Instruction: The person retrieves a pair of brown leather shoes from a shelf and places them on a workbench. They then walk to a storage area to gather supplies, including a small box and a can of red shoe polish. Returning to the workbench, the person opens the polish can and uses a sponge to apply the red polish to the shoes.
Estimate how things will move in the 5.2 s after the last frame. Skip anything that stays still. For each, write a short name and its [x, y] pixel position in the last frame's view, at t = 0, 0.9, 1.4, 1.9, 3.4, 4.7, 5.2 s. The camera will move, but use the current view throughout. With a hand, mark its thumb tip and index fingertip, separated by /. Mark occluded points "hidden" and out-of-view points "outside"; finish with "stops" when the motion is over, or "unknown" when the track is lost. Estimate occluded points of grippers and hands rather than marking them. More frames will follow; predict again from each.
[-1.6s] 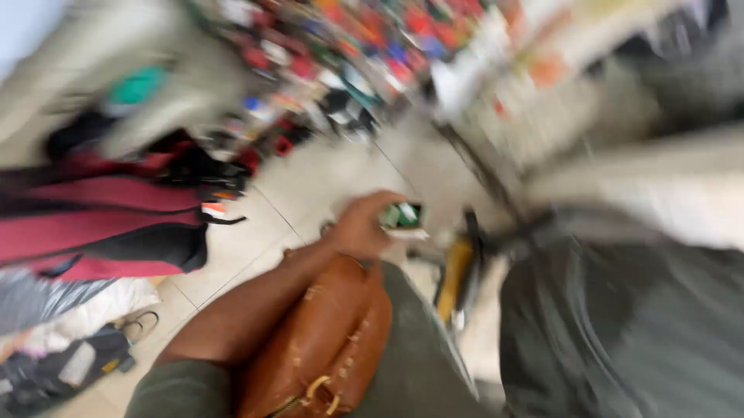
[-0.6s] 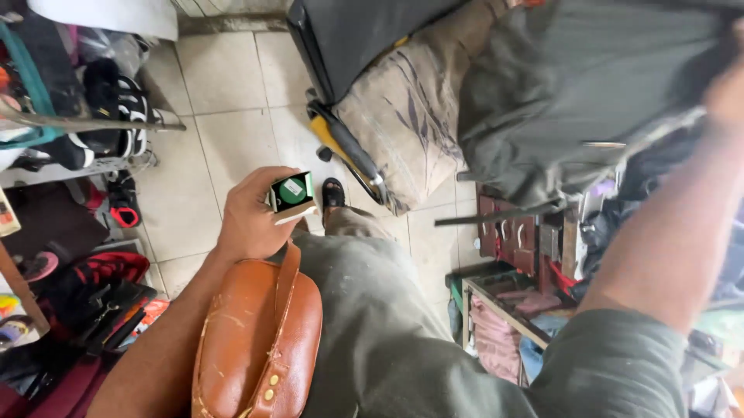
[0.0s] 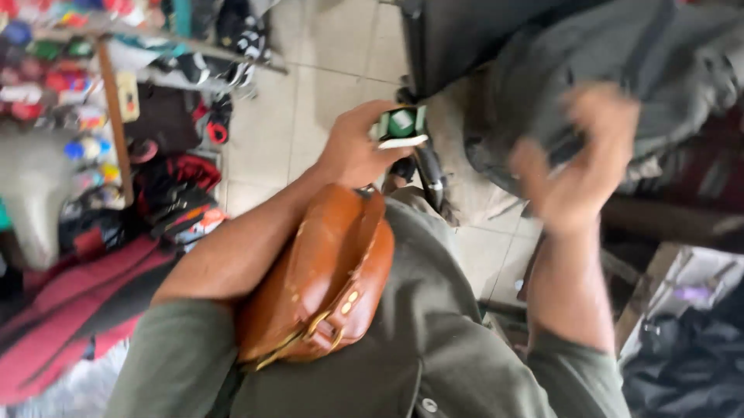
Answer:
small open green box: [401, 125] [313, 38] [222, 130] [102, 114] [84, 70] [50, 41] [86, 60]
tan leather handbag: [320, 279] [628, 40] [452, 21] hidden hidden hidden hidden
left hand: [408, 145]/[406, 115] [339, 66]/[309, 10] [246, 135]/[211, 114] [122, 129]/[73, 95] [87, 42]/[69, 69] [40, 6]/[37, 40] [76, 28]/[70, 62]
right hand: [523, 163]/[583, 123] [721, 54]/[724, 63] unknown

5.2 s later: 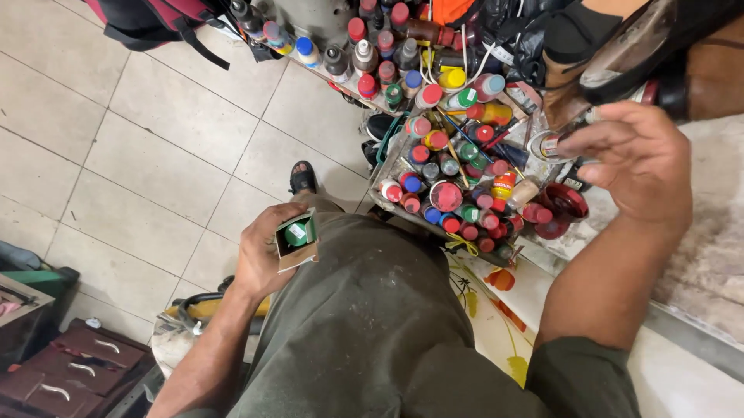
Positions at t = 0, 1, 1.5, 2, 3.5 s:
small open green box: [296, 238] [186, 223] [185, 203] [193, 191] [224, 217]
orange and black cloth: [448, 9] outside hidden hidden hidden
left hand: [321, 243]/[304, 214] [211, 222]/[192, 199] [217, 205]/[195, 177] [217, 201]/[194, 166] [252, 218]/[230, 190]
right hand: [583, 177]/[605, 114] outside unknown

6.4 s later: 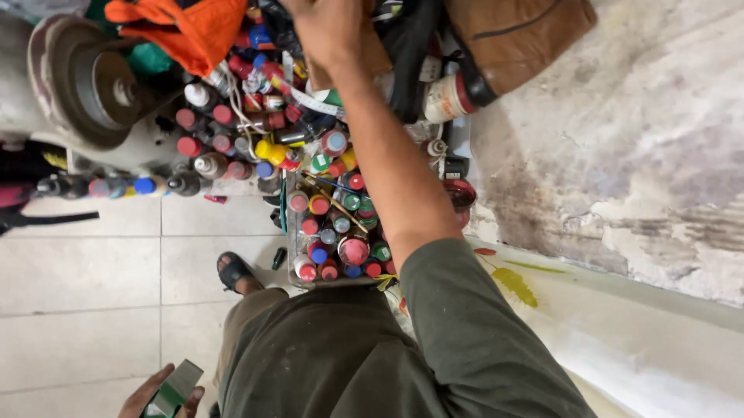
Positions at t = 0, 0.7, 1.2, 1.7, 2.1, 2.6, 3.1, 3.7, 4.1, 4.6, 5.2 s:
small open green box: [174, 391] [179, 384] [192, 385] [213, 366] [222, 366] [241, 350] [142, 344] [237, 262] [379, 182] [412, 150] [401, 158]
red-lidded polish jar with yellow label: [353, 250] [353, 250] [353, 250] [353, 250] [353, 250] [353, 250] [353, 250] [383, 282] [428, 328] [469, 328] [453, 299]
black shoe: [413, 58] [409, 47] [460, 55] [409, 68] [375, 77] hidden hidden hidden [397, 116] stops
left hand: [202, 385]/[172, 364] [209, 377]/[178, 360] [219, 387]/[188, 361] [233, 359]/[212, 340] [247, 363]/[216, 343] [259, 348]/[241, 319] [172, 347]/[159, 313] [249, 275]/[242, 244] [375, 201]/[381, 165] [387, 160]/[400, 139] [386, 208]/[388, 181]

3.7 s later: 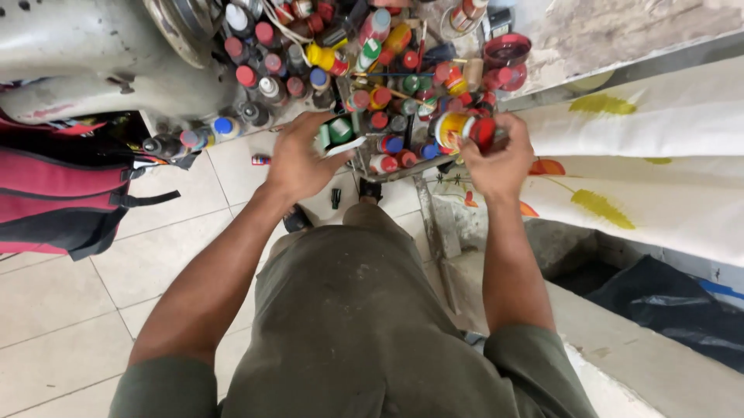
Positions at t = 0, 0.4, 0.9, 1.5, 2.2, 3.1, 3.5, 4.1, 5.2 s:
small open green box: [339, 134] [438, 29] [452, 4] [446, 7] stops
red-lidded polish jar with yellow label: [467, 132] [527, 155] [568, 144] [550, 112] [276, 220] [236, 320] [260, 226] [269, 177] [249, 212]
small red bottle with blue band: [262, 160] [262, 160] [262, 160] [262, 160] [262, 160] [262, 160] [262, 160] [267, 163] [250, 193]
small dark bottle with green cap: [336, 197] [336, 197] [336, 197] [336, 197] [336, 197] [336, 197] [336, 197] [333, 201] [298, 184]
small white bottle with red cap: hidden hidden hidden hidden hidden hidden [323, 152] [323, 152] [301, 169]
left hand: [351, 147]/[338, 117] [437, 55]/[435, 11] [428, 26]/outside [446, 67]/[444, 32] [279, 317]/[266, 311] [243, 328]/[243, 301] [261, 234]/[264, 216] [268, 189]/[270, 173] [252, 224]/[253, 203]
right hand: [468, 144]/[496, 121] [527, 167]/[549, 156] [563, 164]/[589, 145] [544, 131]/[564, 111] [289, 233]/[295, 195] [318, 275]/[327, 267] [328, 227]/[333, 219] [329, 216]/[329, 208] [299, 190]/[296, 180]

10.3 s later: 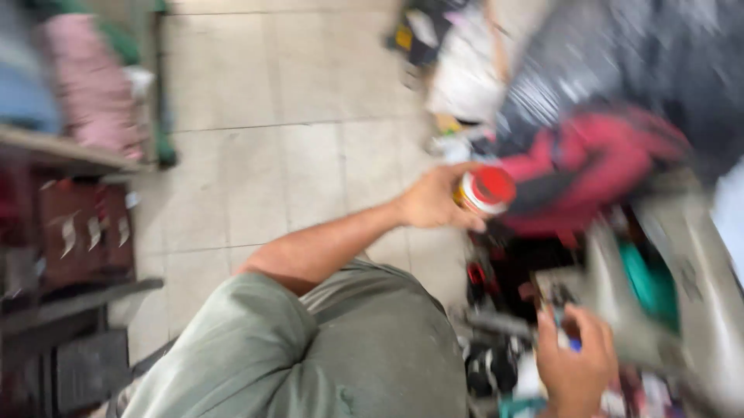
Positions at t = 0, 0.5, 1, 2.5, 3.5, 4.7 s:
red-lidded polish jar with yellow label: [485, 192] [329, 78] outside outside outside outside
left hand: [483, 229]/[494, 175] [331, 110]/[336, 68] outside unknown

